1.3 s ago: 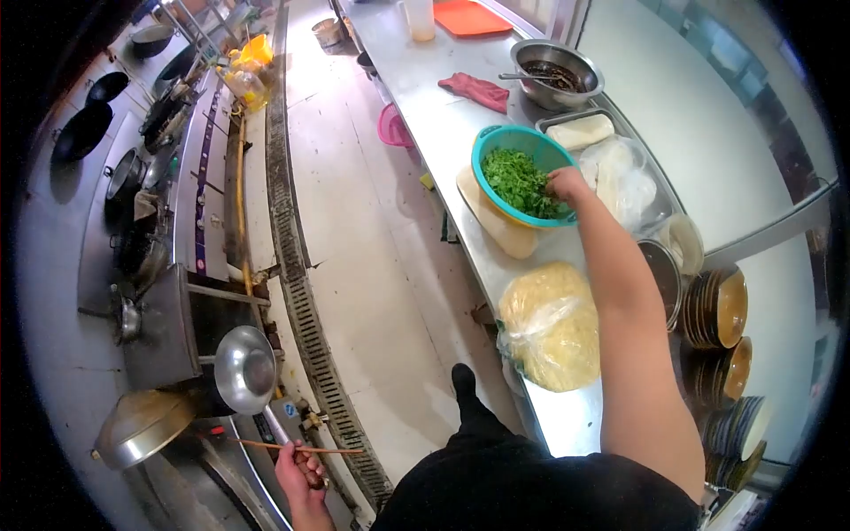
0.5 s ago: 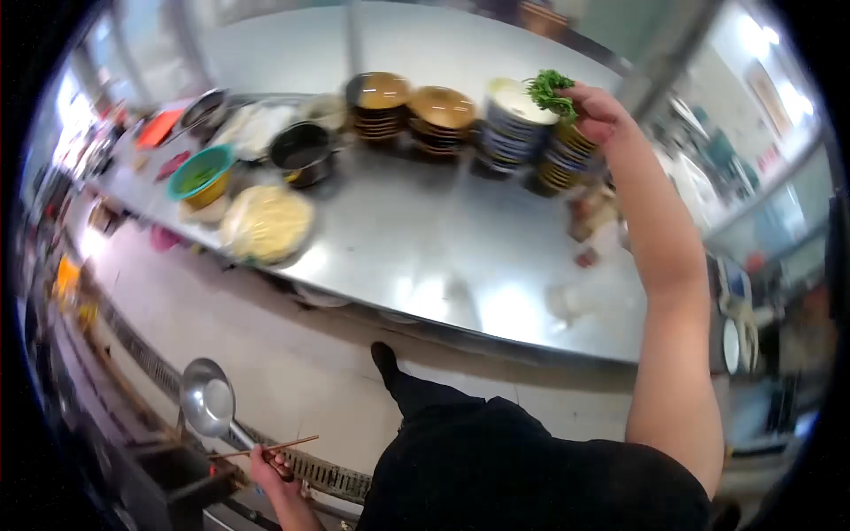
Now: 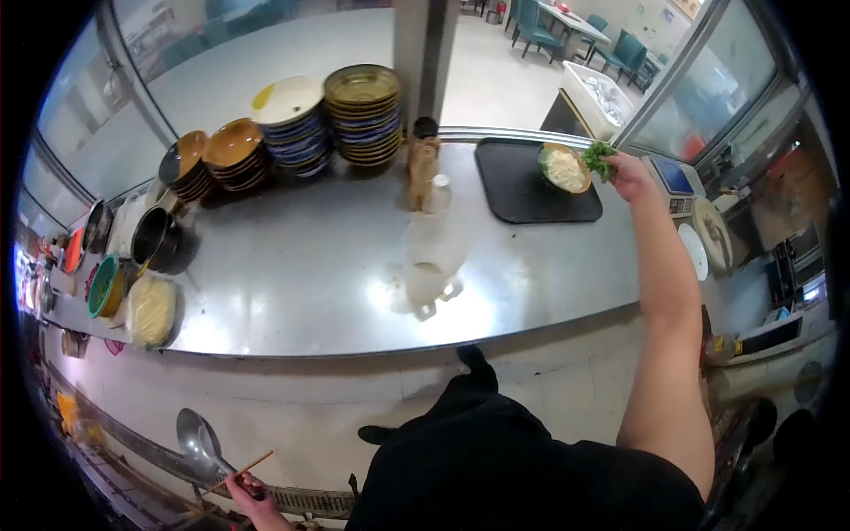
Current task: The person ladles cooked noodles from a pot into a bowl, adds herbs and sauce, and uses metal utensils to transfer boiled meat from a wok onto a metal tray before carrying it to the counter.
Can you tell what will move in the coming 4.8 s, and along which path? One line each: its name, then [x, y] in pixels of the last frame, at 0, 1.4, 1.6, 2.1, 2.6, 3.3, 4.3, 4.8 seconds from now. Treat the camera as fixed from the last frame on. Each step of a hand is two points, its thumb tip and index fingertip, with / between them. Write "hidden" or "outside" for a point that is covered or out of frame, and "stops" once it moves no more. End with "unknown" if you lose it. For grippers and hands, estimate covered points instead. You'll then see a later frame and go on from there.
handful of chopped green herbs: [598, 159] [538, 171] [545, 176] [544, 177] [554, 173] stops
steel ladle with wooden handle: [198, 442] [302, 454] [302, 452] [305, 447] [319, 460] [309, 463] [313, 431] [317, 432]
wooden chopsticks: [239, 473] [367, 454] [368, 452] [366, 444] [382, 451] [362, 454] [371, 427] [377, 427]
small sauce bottle with white cap: [440, 199] [440, 199] [440, 199] [440, 199] [440, 199] [548, 147] [614, 146] [520, 185]
left hand: [231, 476]/[239, 479] [351, 460]/[363, 459] [352, 457]/[363, 456] [352, 450]/[364, 450] [373, 454]/[382, 456] [349, 459]/[358, 459] [356, 432]/[365, 431] [362, 434]/[371, 433]
right hand: [604, 158]/[599, 151] [563, 159]/[562, 154] [573, 164]/[571, 161] [572, 152]/[564, 148] [529, 174]/[523, 157] [544, 158]/[545, 140] [603, 150]/[604, 145] [537, 196]/[522, 176]

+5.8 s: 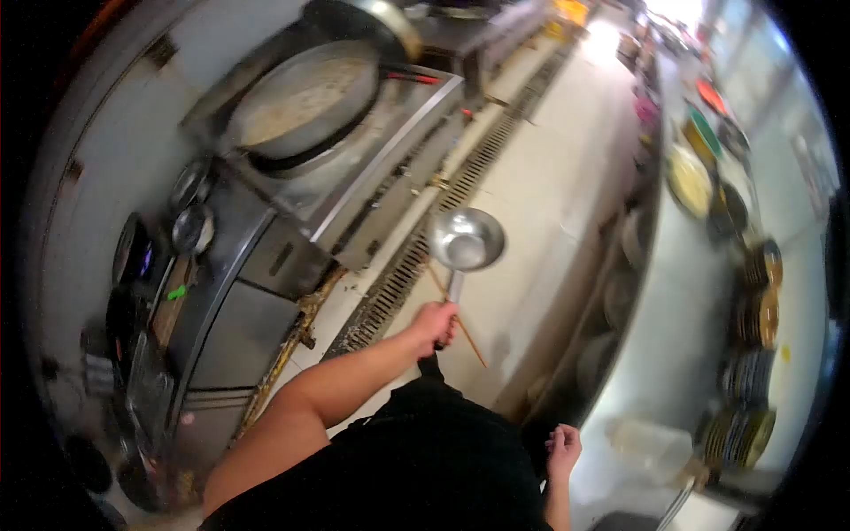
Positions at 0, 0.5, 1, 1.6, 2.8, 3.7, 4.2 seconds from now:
steel ladle with wooden handle: [465, 244] [317, 157] [237, 171] [184, 225] stops
wooden chopsticks: [456, 315] [320, 216] [243, 202] [192, 218] hidden hidden hidden
left hand: [454, 305]/[450, 317] [329, 221]/[331, 232] [263, 214]/[260, 219] [203, 263]/[208, 270] [155, 312]/[154, 317] [148, 372]/[150, 383] [134, 365]/[138, 366]
right hand: [557, 430]/[559, 428] [355, 256]/[352, 253] [260, 208]/[263, 213] [205, 241]/[208, 240] [202, 233]/[206, 234] [166, 312]/[167, 309] [143, 341]/[147, 342]

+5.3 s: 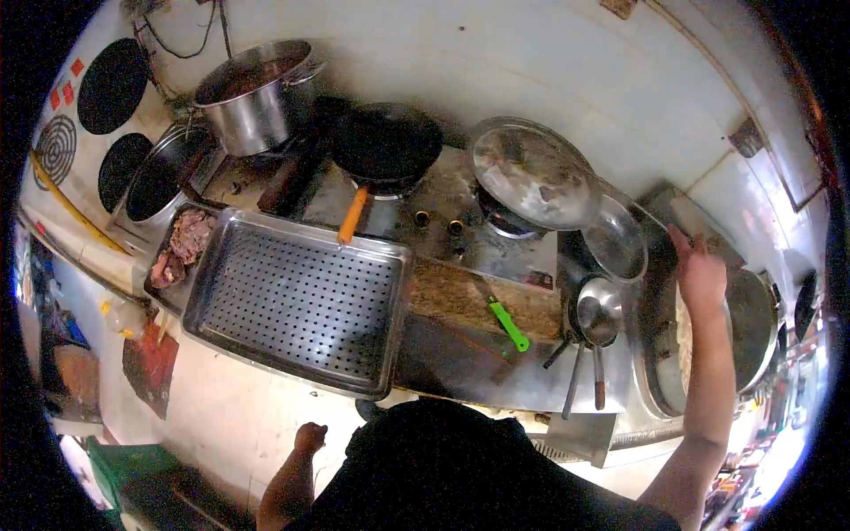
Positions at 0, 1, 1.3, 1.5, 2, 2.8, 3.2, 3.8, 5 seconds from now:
long metal meat hook: hidden [594, 204] [591, 213] [606, 208] [625, 175] [614, 190] [590, 212] [586, 231] [610, 252]
small boiled meat piece: hidden hidden hidden hidden hidden hidden hidden [533, 162] [553, 124]
left hand: [324, 428]/[323, 438] [329, 428]/[329, 436] [326, 432]/[322, 436] [320, 428]/[321, 436] [331, 440]/[327, 439] [338, 439]/[332, 434] [337, 438]/[331, 433] [338, 440]/[331, 437] [334, 425]/[329, 429]
right hand: [691, 258]/[677, 232] [638, 242]/[632, 221] [631, 263]/[625, 241] [655, 249]/[646, 225] [696, 196]/[679, 180] [665, 213]/[652, 195] [633, 253]/[628, 238] [604, 281]/[603, 272] [627, 328]/[624, 311]

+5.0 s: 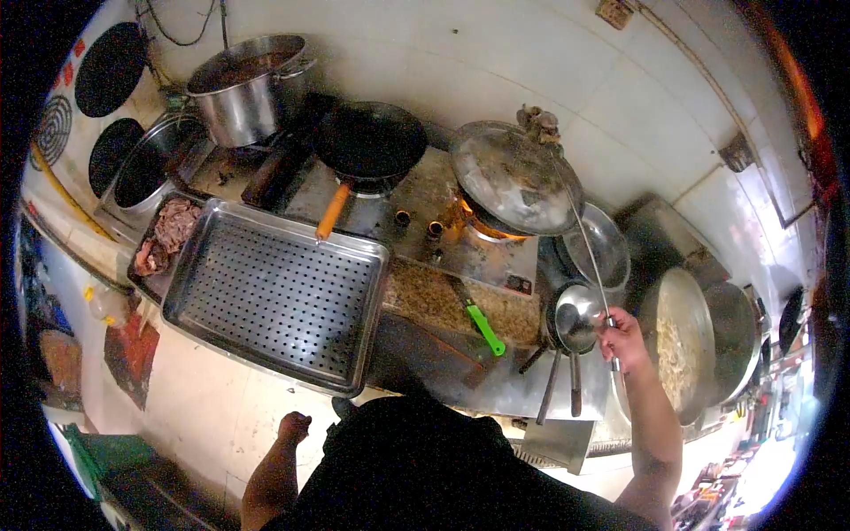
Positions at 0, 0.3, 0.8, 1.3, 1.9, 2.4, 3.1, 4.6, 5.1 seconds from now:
long metal meat hook: [588, 259] [575, 251] [363, 263] [269, 293] [230, 275] [313, 274] [632, 233] [640, 199] [617, 193]
small boiled meat piece: [538, 129] [519, 134] [275, 167] [220, 247] stops
left hand: [309, 421]/[304, 425] [309, 425]/[303, 427] [303, 428]/[299, 434] [294, 453]/[290, 458] [280, 425]/[280, 426] [292, 432]/[287, 438] [297, 414]/[296, 419] [308, 423]/[305, 424] [309, 415]/[306, 417]
right hand: [603, 336]/[601, 319] [598, 343]/[597, 330] [452, 356]/[441, 345] [313, 334]/[312, 318] [263, 295]/[267, 280] [414, 351]/[395, 316] [696, 278]/[700, 266] [714, 215]/[704, 193] [686, 202]/[676, 183]

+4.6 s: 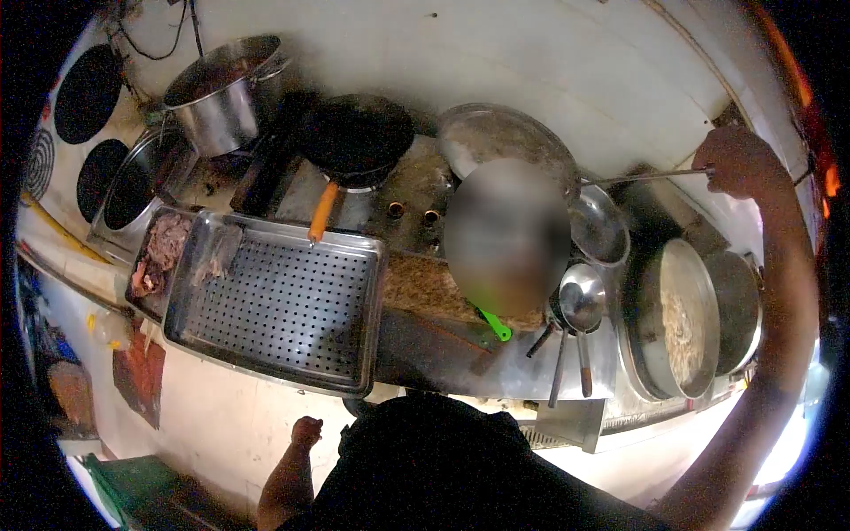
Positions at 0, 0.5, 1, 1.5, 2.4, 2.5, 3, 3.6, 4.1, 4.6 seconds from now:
long metal meat hook: [640, 177] [616, 170] [600, 164] [586, 192] [584, 238] [583, 241] [576, 257] [601, 237] [584, 243] [485, 257]
large boiled meat piece with bone: hidden hidden hidden hidden [517, 155] [520, 154] [517, 160] [529, 110] [508, 128] [338, 157]
right hand: [717, 190]/[705, 168] [688, 177]/[676, 158] [665, 167]/[653, 159] [631, 229]/[627, 224] [618, 294]/[617, 290] [615, 302]/[615, 297] [597, 324]/[600, 315] [613, 308]/[615, 298] [608, 326]/[609, 313] [544, 365]/[542, 348]

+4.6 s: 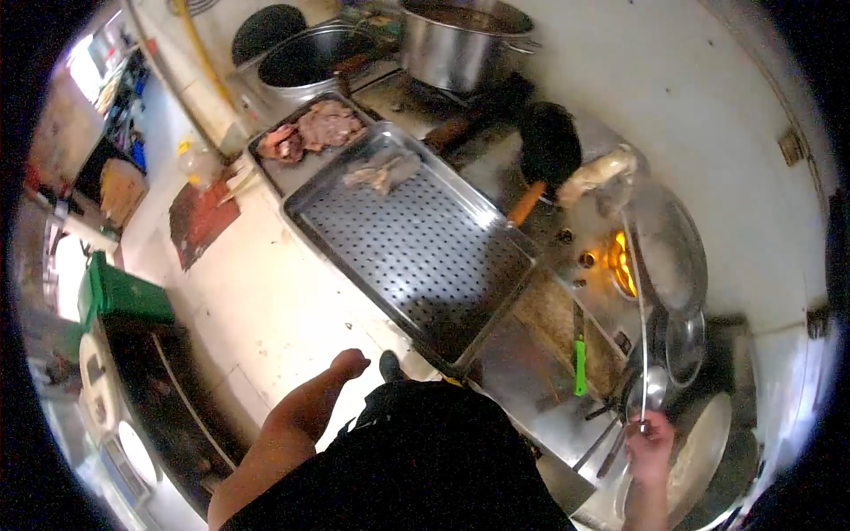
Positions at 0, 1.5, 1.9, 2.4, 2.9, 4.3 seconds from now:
long metal meat hook: [643, 325] [461, 294] [612, 279] [730, 340] [708, 320] [727, 307]
large boiled meat piece with bone: [600, 178] [334, 216] stops
left hand: [370, 361]/[359, 364] [387, 309]/[362, 290] [388, 310]/[367, 292] [363, 350]/[359, 345] [375, 369]/[368, 362] [363, 372]/[357, 365]
right hand: [631, 432]/[639, 418] [525, 367]/[527, 347] [625, 396]/[628, 379] [730, 421]/[740, 391] [715, 370]/[718, 347] [747, 347]/[743, 327]

